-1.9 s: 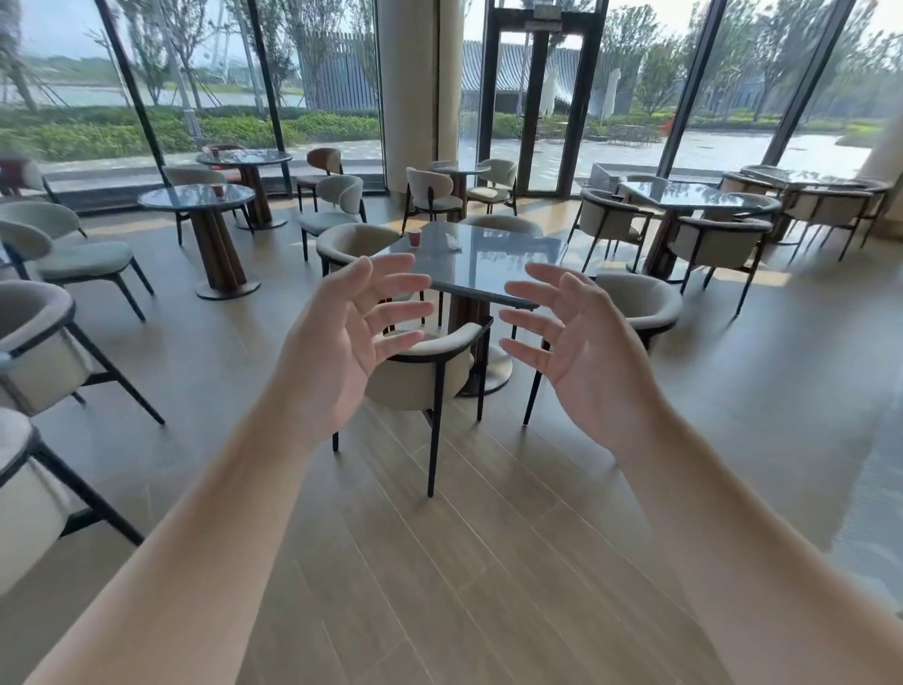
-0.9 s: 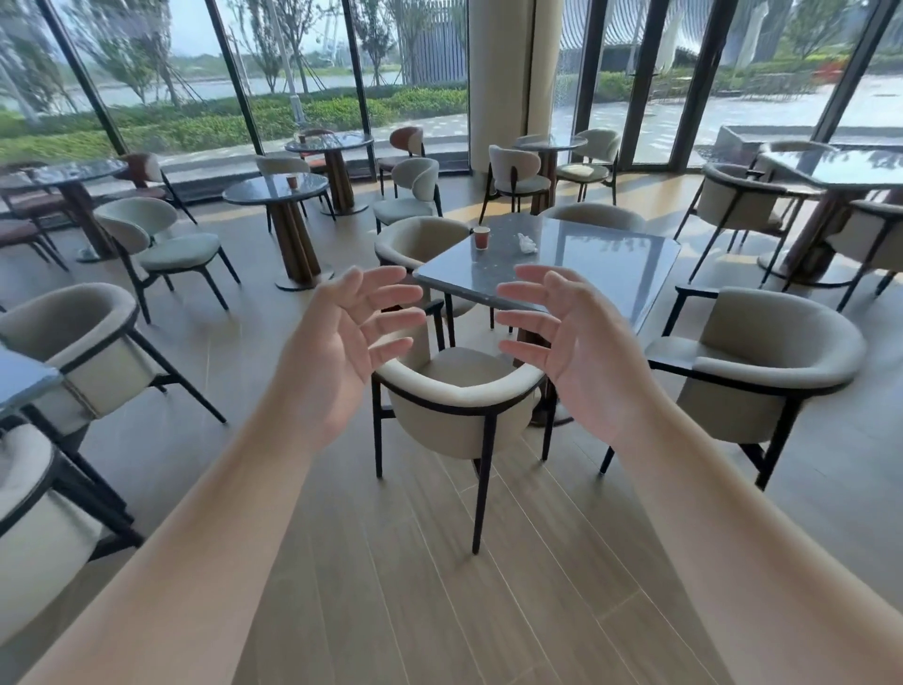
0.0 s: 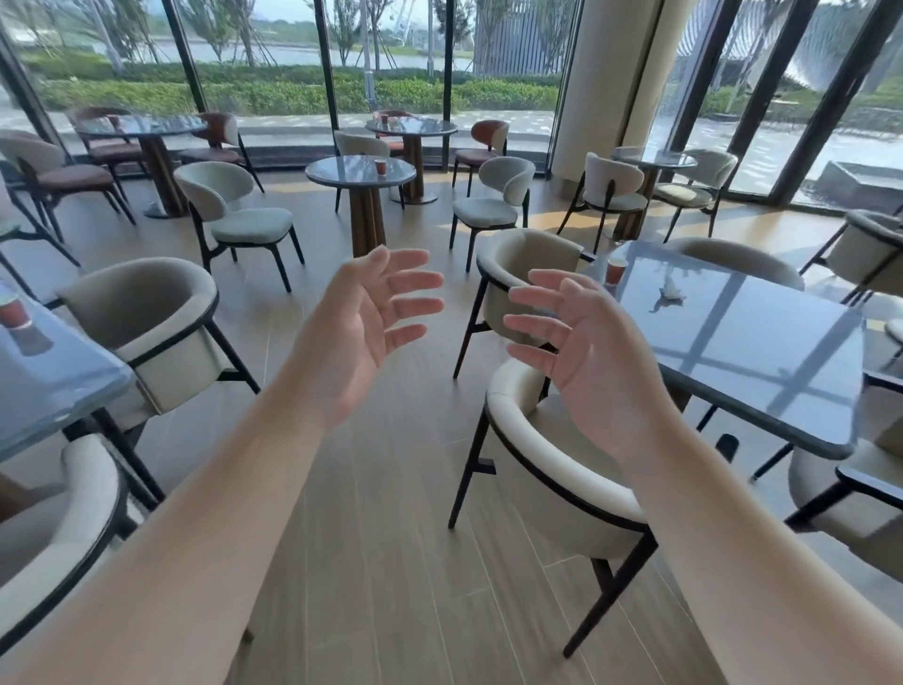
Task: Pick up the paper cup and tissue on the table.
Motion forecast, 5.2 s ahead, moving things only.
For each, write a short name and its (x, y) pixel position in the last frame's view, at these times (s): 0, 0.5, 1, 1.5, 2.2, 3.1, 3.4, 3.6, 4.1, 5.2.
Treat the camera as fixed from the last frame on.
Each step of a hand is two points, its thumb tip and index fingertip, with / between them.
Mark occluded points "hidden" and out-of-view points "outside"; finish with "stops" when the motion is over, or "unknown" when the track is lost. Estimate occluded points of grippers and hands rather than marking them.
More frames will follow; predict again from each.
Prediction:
left hand: (380, 253)/(430, 262) (347, 204)/(381, 213) (385, 164)/(406, 171) (394, 146)/(412, 154) (401, 121)/(416, 128) (548, 133)/(558, 141) (576, 153)/(585, 156) (591, 163)/(598, 165) (619, 175)/(623, 177) (604, 266)/(624, 265)
right hand: (556, 290)/(528, 279) (451, 235)/(437, 231) (457, 175)/(447, 175) (445, 160)/(438, 160) (427, 127)/(425, 128) (567, 142)/(567, 144) (597, 158)/(597, 161) (608, 166)/(608, 168) (626, 179)/(627, 180) (624, 261)/(626, 266)

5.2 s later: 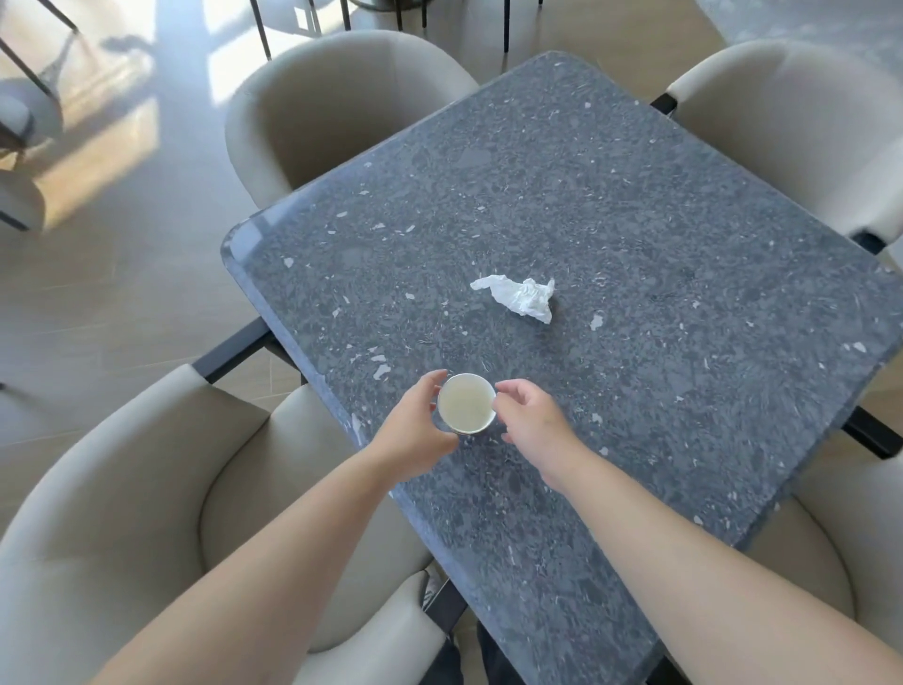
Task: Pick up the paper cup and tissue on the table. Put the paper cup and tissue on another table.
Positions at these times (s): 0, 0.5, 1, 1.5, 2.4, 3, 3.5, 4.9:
red paper cup: (466, 404) (473, 358) (475, 289) (473, 278) (492, 287) (437, 319) (394, 337) outside
crumpled white tissue: (518, 295) (518, 295) (524, 298) (508, 325) (512, 230) (453, 316) (405, 308) outside
left hand: (454, 437)/(447, 372) (490, 385)/(465, 334) (502, 308)/(468, 267) (497, 293)/(470, 256) (519, 311)/(493, 260) (491, 349)/(471, 258) (439, 368)/(390, 300) outside
right hand: (495, 397)/(489, 387) (504, 350)/(492, 347) (555, 301)/(543, 289) (520, 309)/(497, 290) (538, 223)/(525, 213) (444, 335)/(479, 340) (441, 277)/(426, 274) (78, 628)/(9, 684)

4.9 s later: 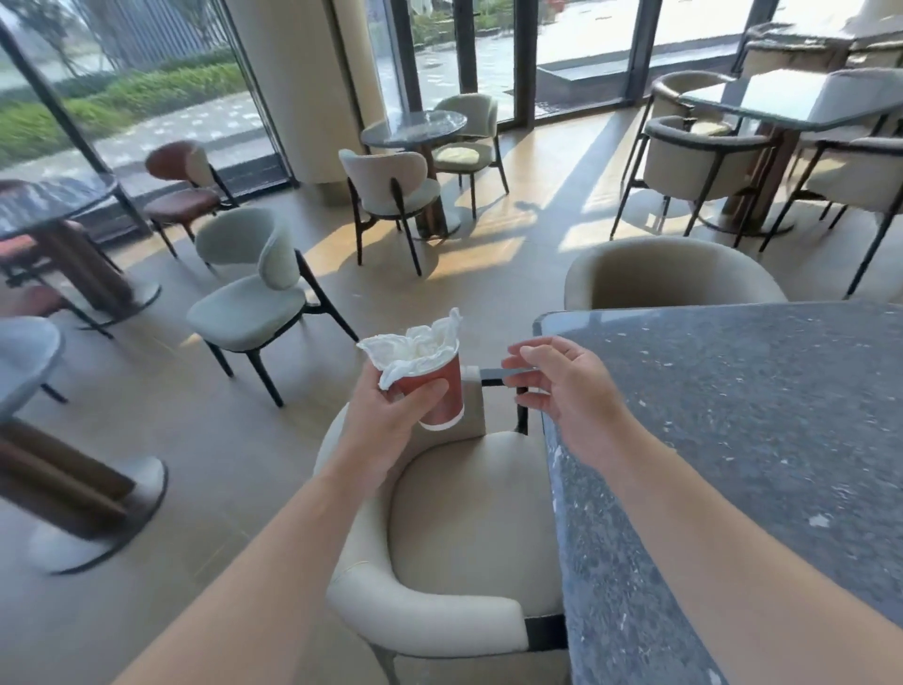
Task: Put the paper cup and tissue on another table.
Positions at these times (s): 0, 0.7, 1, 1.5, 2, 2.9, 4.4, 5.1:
red paper cup: (429, 387) outside outside outside outside outside outside outside
crumpled white tissue: (413, 349) outside outside outside outside outside outside outside
left hand: (445, 392)/(423, 351) outside outside outside outside outside outside outside
right hand: (524, 352)/(510, 350) (77, 481)/(47, 486) outside outside outside outside outside outside

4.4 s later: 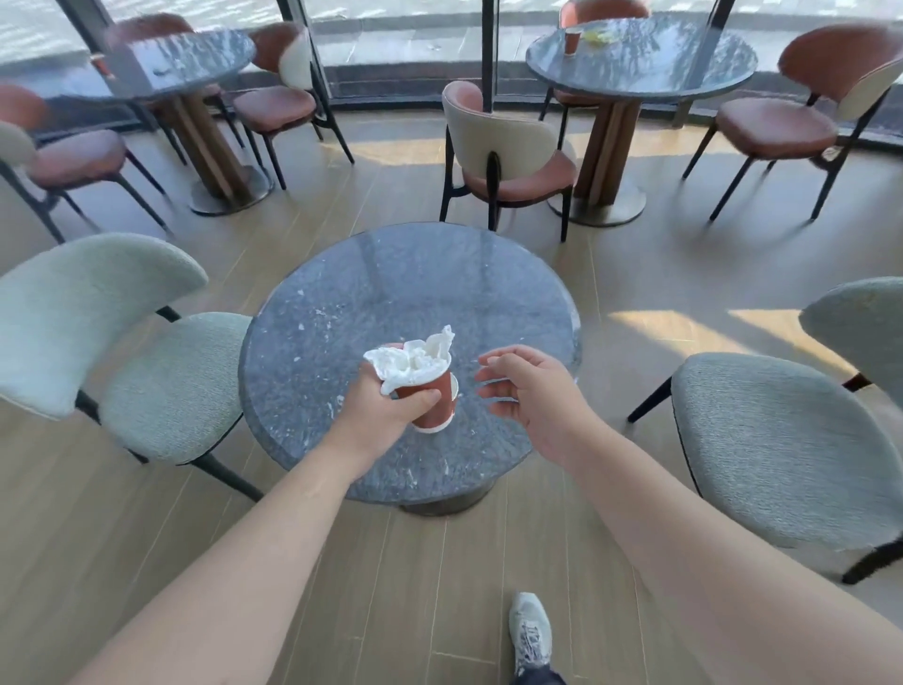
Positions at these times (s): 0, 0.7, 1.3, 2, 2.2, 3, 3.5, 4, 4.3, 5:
red paper cup: (426, 394) (427, 370) (440, 395) (405, 309) (372, 308) (0, 420) outside outside outside hidden
crumpled white tissue: (412, 360) (420, 357) (435, 391) (384, 306) (350, 298) outside outside outside outside hidden
red paper cup: (453, 388) (453, 388) (442, 366) (424, 331) (390, 336) (58, 446) outside outside outside outside
left hand: (438, 397)/(419, 354) (449, 382)/(413, 348) (456, 416)/(431, 377) (413, 315)/(401, 301) (377, 305)/(361, 295) outside/(15, 393) outside outside outside unknown
right hand: (488, 365)/(479, 365) (486, 347)/(476, 346) (493, 362)/(484, 361) (477, 320)/(466, 321) (451, 313)/(439, 313) (146, 365)/(120, 371) outside outside outside outside

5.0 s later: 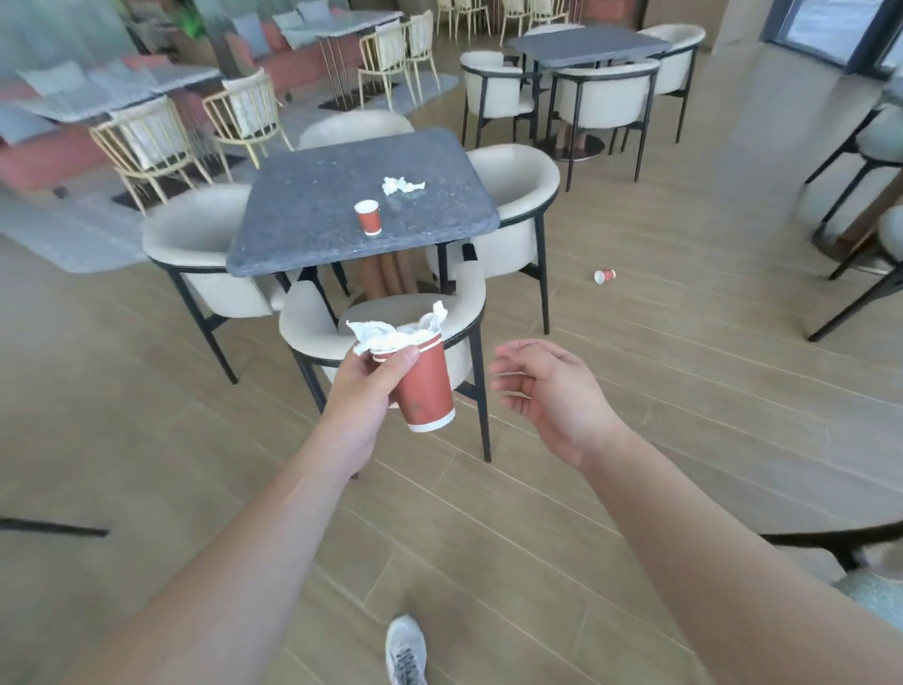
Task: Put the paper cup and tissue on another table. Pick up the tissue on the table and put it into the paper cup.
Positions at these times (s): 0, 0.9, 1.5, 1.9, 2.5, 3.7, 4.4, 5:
red paper cup: (415, 350) (343, 237) (480, 169) (505, 145) (469, 120) (410, 121) (359, 169) (359, 193)
crumpled white tissue: (398, 333) (333, 227) (471, 158) (497, 135) (463, 114) (402, 117) (350, 167) (356, 191)
red paper cup: (422, 387) (346, 259) (485, 190) (510, 163) (475, 135) (420, 127) (367, 172) hidden
left hand: (415, 349)/(408, 332) (344, 236)/(346, 228) (483, 166)/(476, 163) (511, 140)/(500, 140) (472, 115)/(463, 118) (418, 117)/(402, 123) (368, 168)/(342, 169) (374, 194)/(349, 189)
right hand: (508, 359)/(497, 354) (390, 236)/(387, 239) (529, 164)/(520, 159) (555, 141)/(547, 137) (512, 109)/(505, 121) (426, 105)/(424, 107) (388, 139)/(385, 139) (378, 161)/(374, 162)

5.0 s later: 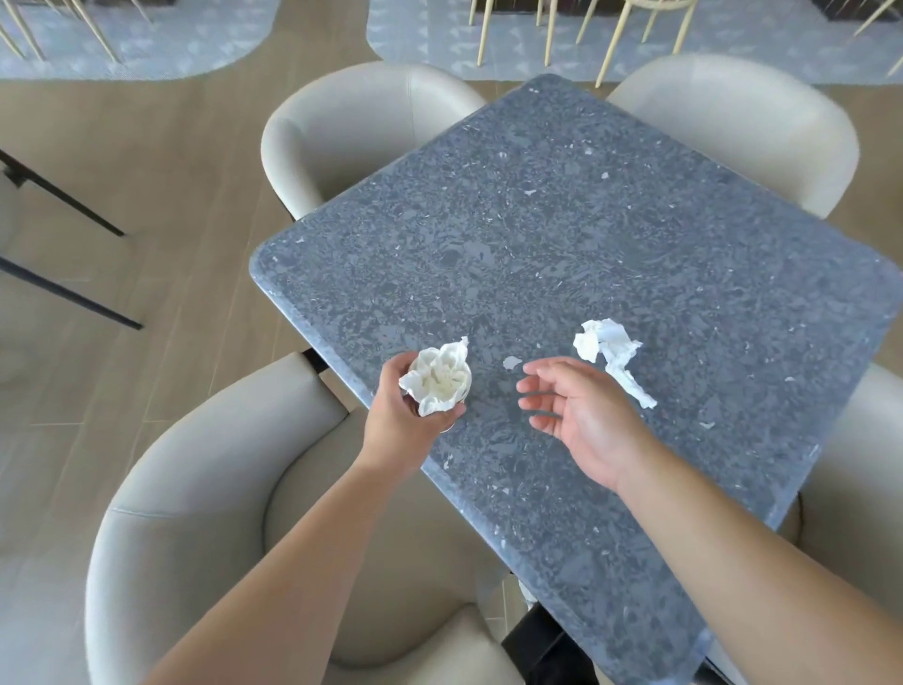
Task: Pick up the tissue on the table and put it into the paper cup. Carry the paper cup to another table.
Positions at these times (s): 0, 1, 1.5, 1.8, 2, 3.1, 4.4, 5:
red paper cup: (437, 387) (520, 317) (528, 305) (543, 306) (560, 310) (624, 317) (376, 459) hidden
crumpled white tissue: (437, 376) (506, 302) (514, 291) (531, 293) (550, 296) (630, 320) (326, 464) hidden
red paper cup: hidden (524, 326) (532, 312) (546, 313) (564, 317) hidden (394, 469) hidden
red paper cup: (443, 421) (529, 349) (534, 336) (548, 338) (562, 343) (601, 329) (417, 488) hidden
crumpled white tissue: (611, 353) (611, 353) (596, 354) (607, 359) (628, 328) (638, 322) (359, 443) hidden
left hand: (467, 411)/(428, 361) (535, 321)/(499, 307) (545, 306)/(509, 294) (562, 307)/(521, 296) (580, 316)/(540, 297) (663, 353)/(641, 278) (417, 499)/(310, 423) unknown
right hand: (535, 373)/(522, 369) (622, 331)/(618, 333) (593, 345)/(600, 337) (621, 356)/(608, 351) (628, 316)/(626, 314) (610, 310)/(611, 316) (509, 323)/(493, 334) unknown

